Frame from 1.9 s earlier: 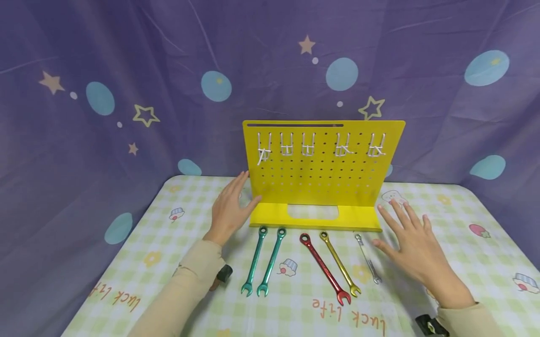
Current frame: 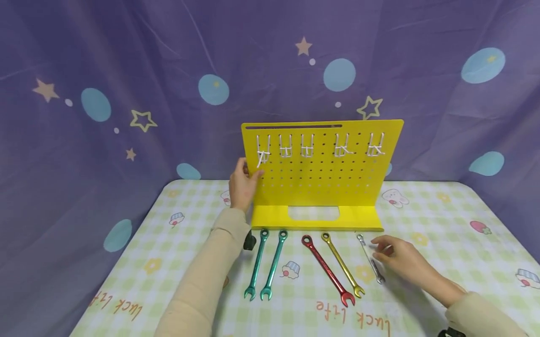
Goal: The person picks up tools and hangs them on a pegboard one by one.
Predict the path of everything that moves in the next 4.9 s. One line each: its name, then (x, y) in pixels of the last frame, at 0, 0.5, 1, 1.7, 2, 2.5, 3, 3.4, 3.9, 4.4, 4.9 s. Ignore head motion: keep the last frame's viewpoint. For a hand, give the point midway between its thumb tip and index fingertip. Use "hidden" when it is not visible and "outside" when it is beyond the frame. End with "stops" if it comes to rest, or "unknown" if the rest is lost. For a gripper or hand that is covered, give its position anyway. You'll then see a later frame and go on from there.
small silver wrench: (370, 259) (371, 260) (373, 257) (376, 248) (372, 233) (376, 208) (388, 182) (390, 178) (386, 175) (382, 172) (378, 169)
right hand: (365, 248) (359, 251) (360, 250) (362, 243) (360, 230) (363, 201) (375, 174) (377, 170) (375, 166) (371, 162) (369, 162)

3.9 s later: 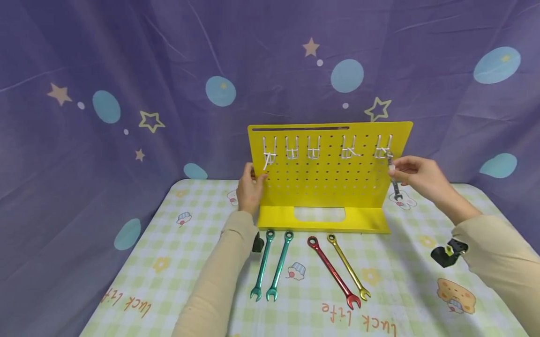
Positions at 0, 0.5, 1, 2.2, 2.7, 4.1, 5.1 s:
small silver wrench: (394, 178) (389, 175) (386, 172) (377, 168) stops
right hand: (382, 168) (378, 164) (376, 164) (357, 215) (347, 232) (332, 254) (337, 261)

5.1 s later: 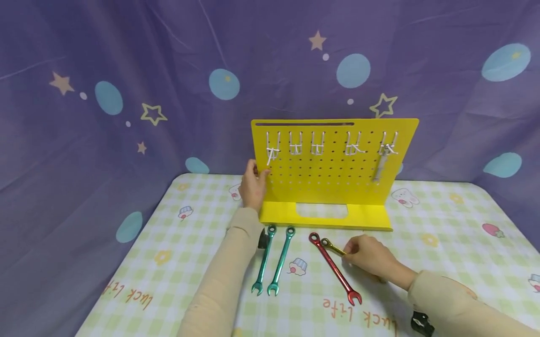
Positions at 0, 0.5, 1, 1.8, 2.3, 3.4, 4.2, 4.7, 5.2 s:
gold wrench: (350, 256) (351, 252) (348, 244) (345, 226) (350, 210) (367, 188) (364, 181) (360, 179) (356, 177)
right hand: (339, 258) (338, 250) (335, 239) (334, 219) (340, 201) (357, 178) (354, 172) (350, 170) (347, 169)

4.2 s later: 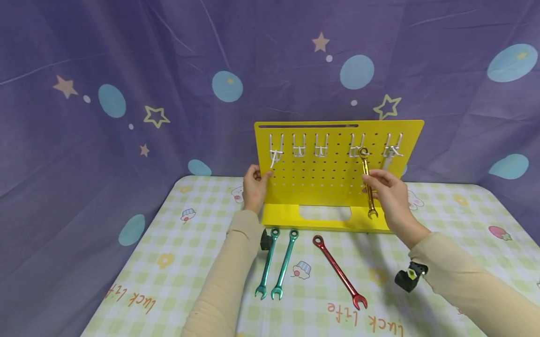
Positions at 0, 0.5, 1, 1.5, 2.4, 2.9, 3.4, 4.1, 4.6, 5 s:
gold wrench: (369, 183) (365, 181) (361, 179) (358, 177) (352, 170) stops
right hand: (358, 174) (355, 171) (352, 171) (349, 174) (355, 190) (341, 215) (336, 235) (326, 256) (323, 258) (324, 260)

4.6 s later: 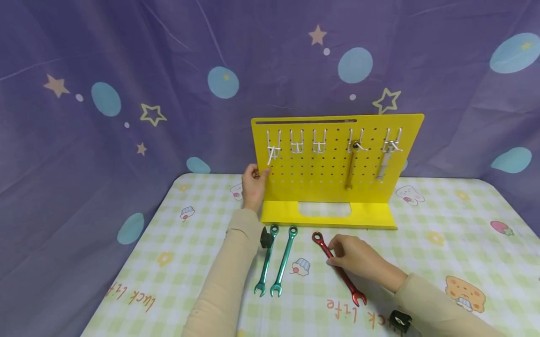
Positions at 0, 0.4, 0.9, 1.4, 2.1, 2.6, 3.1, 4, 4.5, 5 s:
red wrench: (338, 268) (338, 267) (338, 266) (340, 271) (336, 252) (333, 237) (326, 224) (324, 195) (325, 186) (323, 182)
right hand: (322, 255) (323, 258) (323, 261) (325, 266) (322, 247) (320, 234) (315, 221) (315, 192) (316, 180) (316, 177)

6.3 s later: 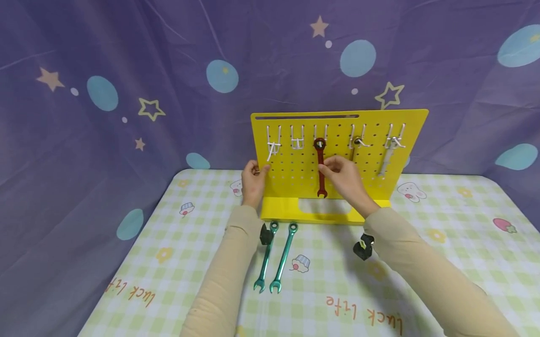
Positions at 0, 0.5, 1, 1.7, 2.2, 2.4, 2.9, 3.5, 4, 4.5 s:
left hand: (260, 166) (260, 166) (260, 166) (260, 166) (260, 166) (260, 166) (260, 165) (259, 193) (273, 236) (279, 248)
right hand: (315, 166) (314, 174) (336, 181) (376, 179) (398, 174) (403, 169) (395, 158) stops

